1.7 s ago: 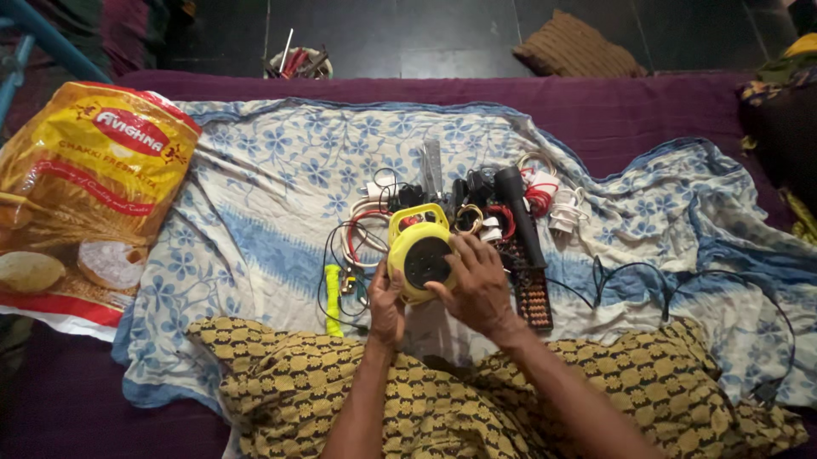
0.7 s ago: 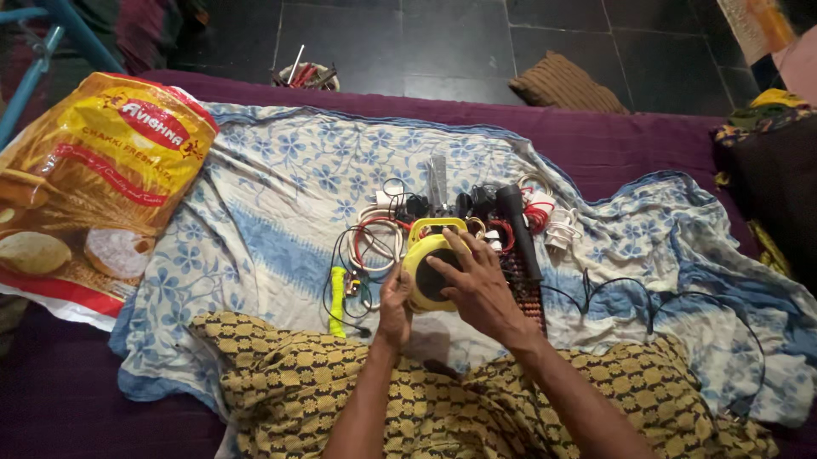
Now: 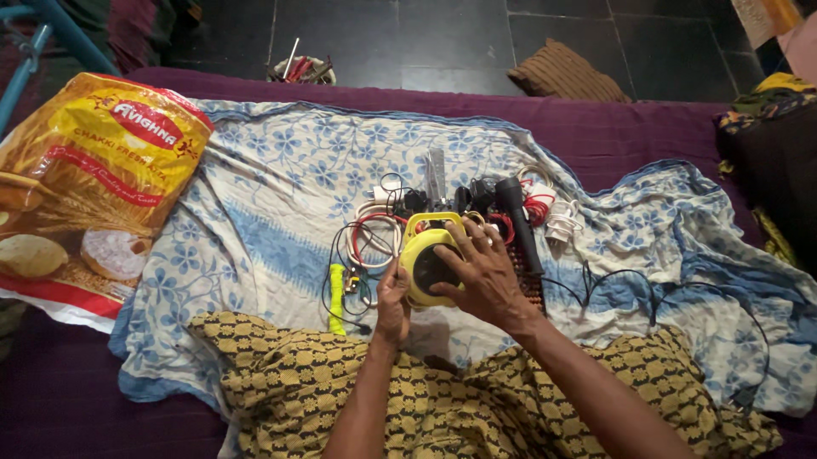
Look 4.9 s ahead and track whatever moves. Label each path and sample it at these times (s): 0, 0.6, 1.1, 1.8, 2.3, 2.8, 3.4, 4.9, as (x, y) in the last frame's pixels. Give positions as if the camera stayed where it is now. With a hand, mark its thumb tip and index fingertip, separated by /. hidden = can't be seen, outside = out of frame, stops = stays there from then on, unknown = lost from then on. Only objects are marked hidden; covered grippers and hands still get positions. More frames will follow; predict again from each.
yellow extension cord reel: (433, 264) (434, 263) (433, 263) (428, 253) (428, 257) (413, 255) (404, 254) (415, 259)
left hand: (402, 268)/(412, 252) (405, 266)/(415, 251) (403, 267)/(411, 251) (398, 267)/(401, 247) (397, 266)/(400, 246) (381, 265)/(395, 249) (368, 266)/(382, 246) (376, 263)/(393, 248)
right hand: (435, 291)/(439, 248) (437, 259)/(452, 257) (443, 292)/(442, 245) (412, 267)/(450, 255) (449, 270)/(463, 251) (466, 258)/(474, 232) (610, 229)/(609, 235) (747, 221)/(751, 208)

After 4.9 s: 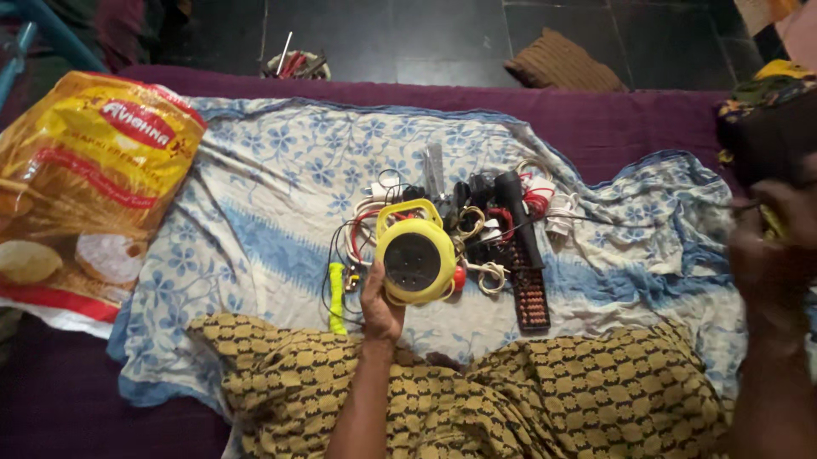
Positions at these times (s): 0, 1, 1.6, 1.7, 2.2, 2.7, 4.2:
yellow extension cord reel: (415, 259) (439, 267) stops
left hand: (376, 263)/(393, 247) (408, 267)/(414, 249) (408, 264)/(412, 245) (410, 266)/(410, 245) (409, 267)/(414, 249) (404, 264)/(409, 250) (409, 267)/(417, 252)
right hand: (744, 216)/(748, 203) (475, 291)/(474, 264) (430, 285)/(457, 246) (430, 281)/(460, 251) (439, 270)/(460, 281) (459, 281)/(456, 256) (460, 282)/(422, 257)

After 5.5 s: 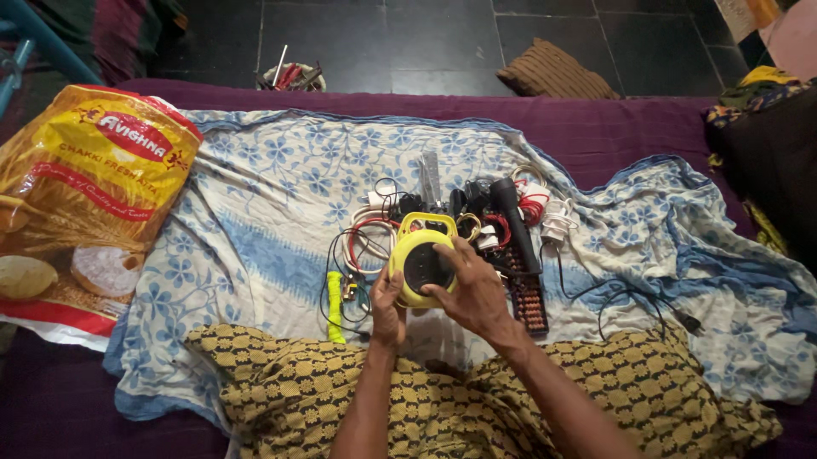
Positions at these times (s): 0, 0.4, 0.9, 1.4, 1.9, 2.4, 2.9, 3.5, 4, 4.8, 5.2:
yellow extension cord reel: (425, 265) (428, 266) (431, 288) (431, 287) (434, 281) (441, 281) (430, 273) (426, 276) (442, 276) (438, 270) (436, 269)
left hand: (397, 271)/(403, 255) (398, 275)/(406, 254) (412, 279)/(418, 268) (409, 280)/(414, 271) (410, 278)/(412, 268) (429, 283)/(426, 262) (414, 277)/(407, 259) (412, 279)/(404, 260) (432, 284)/(427, 266) (427, 282)/(421, 261) (429, 284)/(420, 259)
right hand: (424, 294)/(439, 245) (424, 292)/(441, 246) (442, 313)/(439, 268) (443, 314)/(441, 267) (431, 299)/(457, 263) (433, 291)/(466, 276) (460, 277)/(470, 262) (449, 293)/(455, 265) (439, 302)/(458, 265) (433, 293)/(453, 288) (443, 271)/(447, 292)

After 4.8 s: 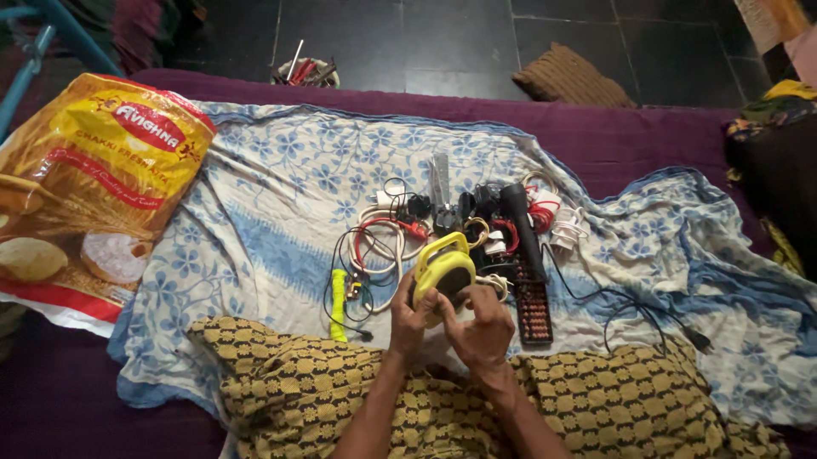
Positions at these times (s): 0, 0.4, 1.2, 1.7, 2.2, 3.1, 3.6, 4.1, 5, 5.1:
left hand: (434, 289)/(429, 267) (436, 292)/(428, 265) (430, 280)/(436, 268) (430, 281)/(435, 270) (444, 290)/(441, 269) (399, 274)/(406, 262) (425, 275)/(433, 264) (425, 275)/(433, 266) (418, 275)/(424, 264) (419, 275)/(424, 266)
right hand: (440, 300)/(460, 296) (450, 278)/(454, 299) (471, 295)/(473, 287) (445, 307)/(470, 272) (453, 293)/(474, 295) (469, 287)/(465, 287) (442, 317)/(444, 278) (445, 315)/(453, 272) (430, 294)/(467, 275) (432, 298)/(464, 276)

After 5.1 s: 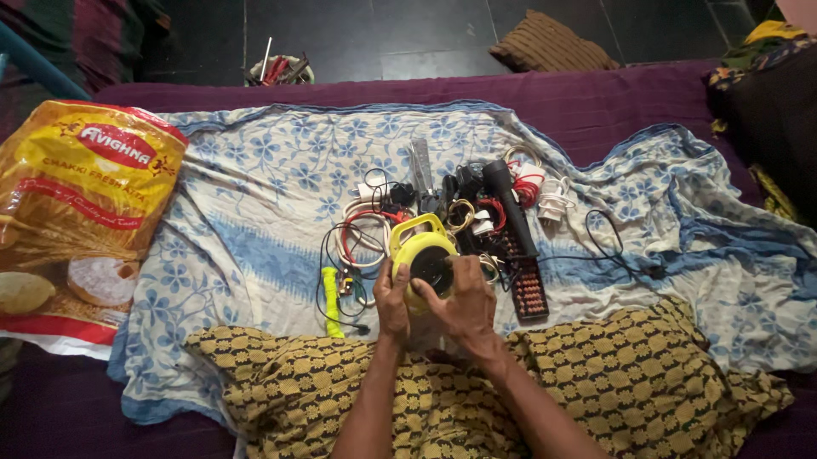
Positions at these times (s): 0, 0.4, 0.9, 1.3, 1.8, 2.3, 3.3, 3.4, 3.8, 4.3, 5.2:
yellow extension cord reel: (424, 261) (420, 265) (416, 260) (417, 262) (389, 259) (386, 262) (421, 271) stops
left hand: (403, 265)/(408, 255) (390, 262)/(397, 248) (389, 264)/(392, 247) (395, 269)/(395, 250) (345, 265)/(364, 250) (345, 266)/(360, 249) (383, 262)/(397, 254) (384, 261)/(399, 253) (395, 262)/(407, 260) (398, 262)/(410, 259) (394, 264)/(400, 255)
right hand: (417, 286)/(448, 261) (455, 282)/(458, 259) (406, 276)/(436, 253) (424, 253)/(434, 273) (469, 268)/(474, 256) (624, 165)/(617, 159) (577, 224)/(579, 208) (533, 256)/(528, 242) (451, 286)/(444, 263) (433, 307)/(430, 259) (444, 278)/(443, 291)

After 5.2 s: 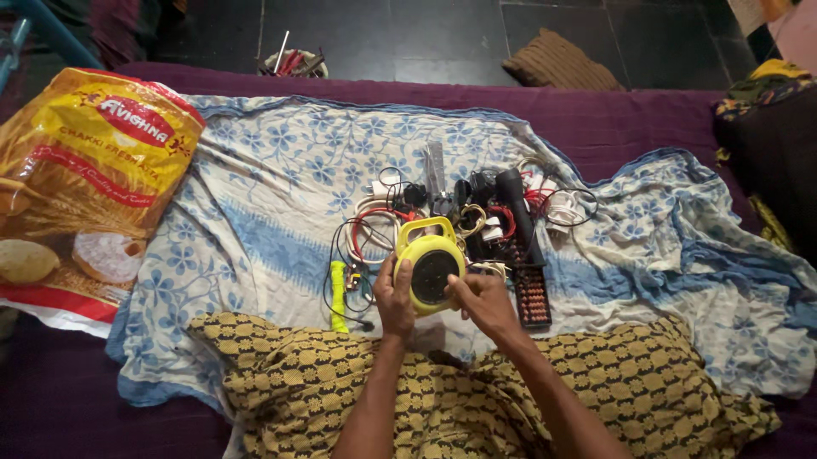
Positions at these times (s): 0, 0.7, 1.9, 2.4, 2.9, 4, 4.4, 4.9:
yellow extension cord reel: (430, 270) (428, 269) (426, 267) (428, 268) (429, 263) (418, 265) (426, 280) (400, 265)
left hand: (405, 261)/(410, 252) (405, 260)/(412, 252) (402, 259)/(407, 251) (405, 260)/(410, 251) (412, 264)/(405, 250) (374, 260)/(391, 250) (383, 260)/(408, 253) (356, 262)/(376, 246)
right hand: (453, 278)/(450, 291) (444, 297)/(445, 255) (440, 297)/(454, 263) (436, 301)/(441, 253) (425, 278)/(449, 282) (465, 280)/(454, 293) (511, 258)/(497, 256) (630, 235)/(615, 231)

